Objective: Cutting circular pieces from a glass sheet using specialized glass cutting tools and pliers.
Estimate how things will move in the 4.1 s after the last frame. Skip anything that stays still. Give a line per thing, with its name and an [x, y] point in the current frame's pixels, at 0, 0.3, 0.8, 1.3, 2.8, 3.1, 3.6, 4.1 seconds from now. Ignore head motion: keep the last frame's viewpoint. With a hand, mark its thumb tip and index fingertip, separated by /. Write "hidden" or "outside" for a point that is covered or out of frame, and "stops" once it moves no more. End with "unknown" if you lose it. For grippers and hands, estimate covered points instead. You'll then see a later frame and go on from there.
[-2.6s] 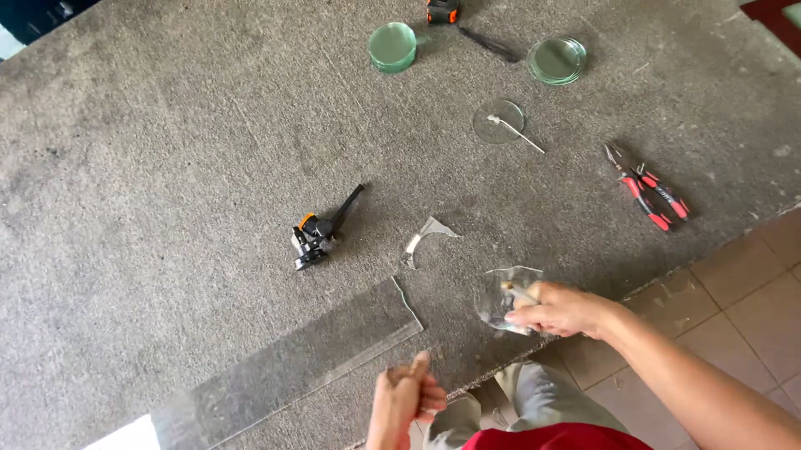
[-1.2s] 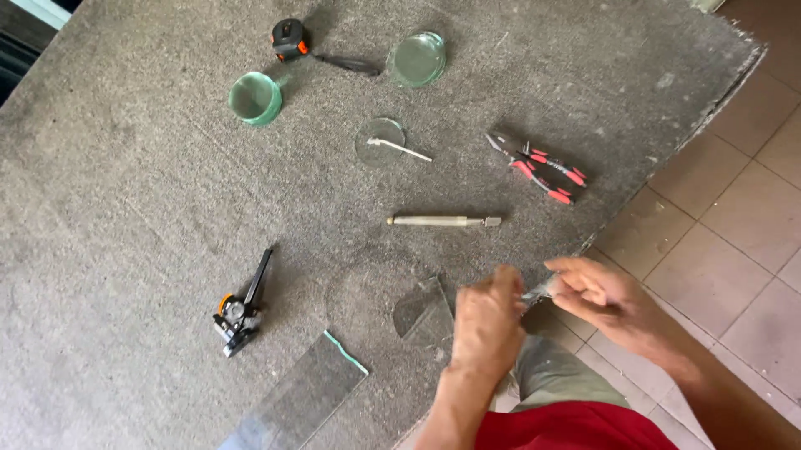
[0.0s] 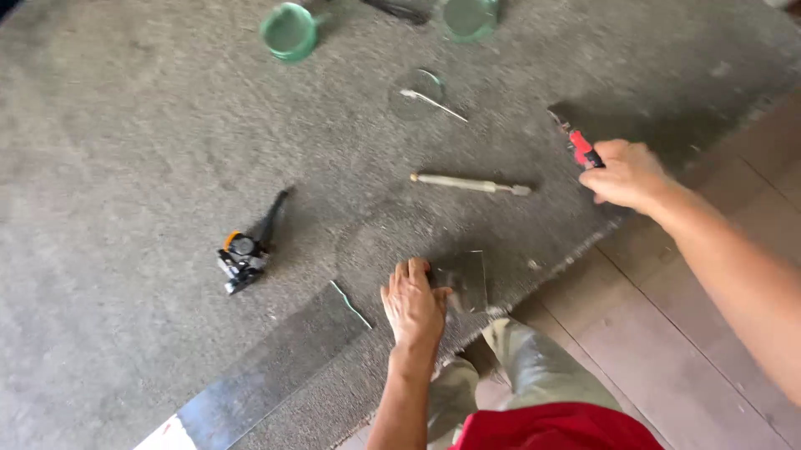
red-handled pliers: [581, 146] [597, 326] [546, 356] [550, 359] [549, 348] [556, 357] [614, 349] [685, 268]
round clear glass piece: [457, 283] [479, 284] [489, 284] [488, 286] [473, 307] [473, 294] [476, 290] [440, 226]
left hand: [447, 292]/[423, 269] [469, 295]/[452, 263] [478, 292]/[446, 259] [479, 294]/[448, 260] [475, 305]/[460, 253] [476, 304]/[461, 254] [467, 290]/[454, 276] [434, 236]/[432, 230]
right hand: [594, 185]/[601, 169] [594, 358]/[594, 363] [553, 385]/[542, 374] [546, 374]/[550, 374] [561, 368]/[558, 358] [575, 380]/[570, 369] [618, 376]/[615, 376] [673, 291]/[684, 281]

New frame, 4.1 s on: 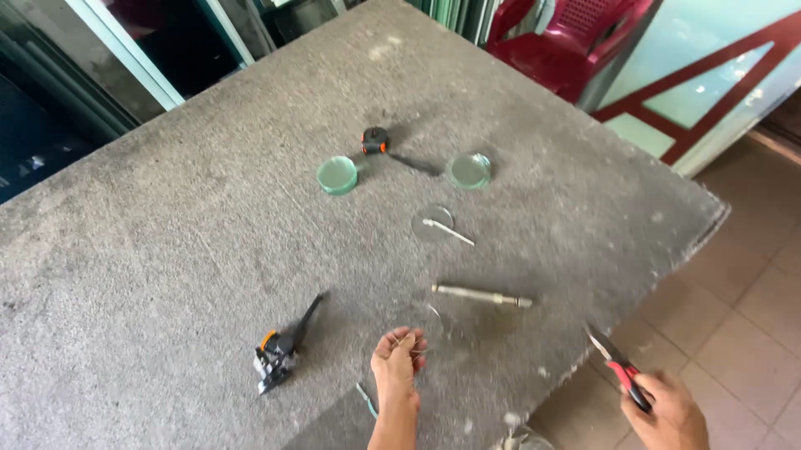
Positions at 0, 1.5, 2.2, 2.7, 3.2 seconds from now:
red-handled pliers: [621, 369] [525, 180] [462, 228] stops
pen-style glass cutter: [482, 295] [482, 295] [467, 269] [436, 257] [436, 257]
black and orange circle cutter: [280, 350] [280, 350] [280, 350] [280, 350] [295, 377]
long glass strip: [328, 427] [328, 427] outside outside outside
round clear glass piece: [417, 328] [462, 149] [443, 157] stops
left hand: [411, 334]/[410, 329] [494, 159]/[466, 128] [258, 434]/outside [261, 422]/[212, 437] [271, 424]/[221, 429]
right hand: [622, 397]/[629, 386] [543, 246]/[548, 235] [477, 279]/[477, 263] [300, 321]/[279, 305] [328, 360]/[321, 353]

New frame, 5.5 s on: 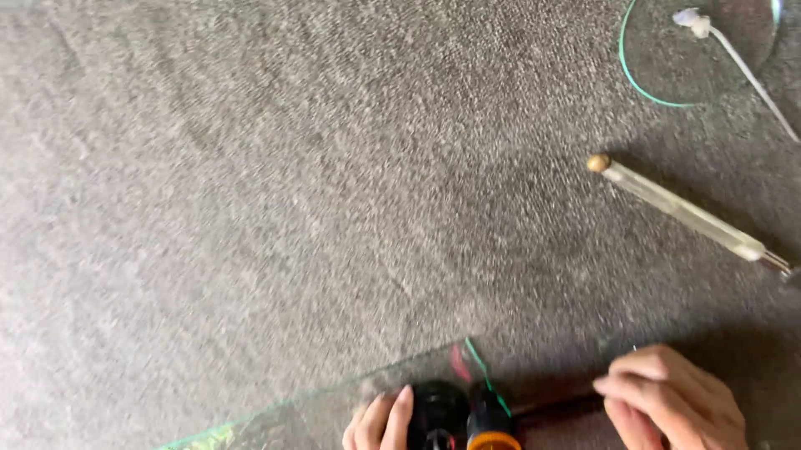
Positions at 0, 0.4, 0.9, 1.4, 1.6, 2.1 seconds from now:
black and orange circle cutter: [482, 423] [501, 358] [518, 337] [518, 323] [519, 321] [527, 316]
left hand: [425, 415]/[404, 397] [471, 431]/[408, 384] [461, 439]/[414, 395] [463, 439]/[418, 396] [463, 435]/[422, 394] [477, 425]/[446, 378]
right hand: [605, 389]/[611, 383] [603, 363]/[596, 355] [609, 386]/[603, 374] [615, 380]/[611, 366] [617, 377]/[612, 362] [627, 377]/[624, 368]

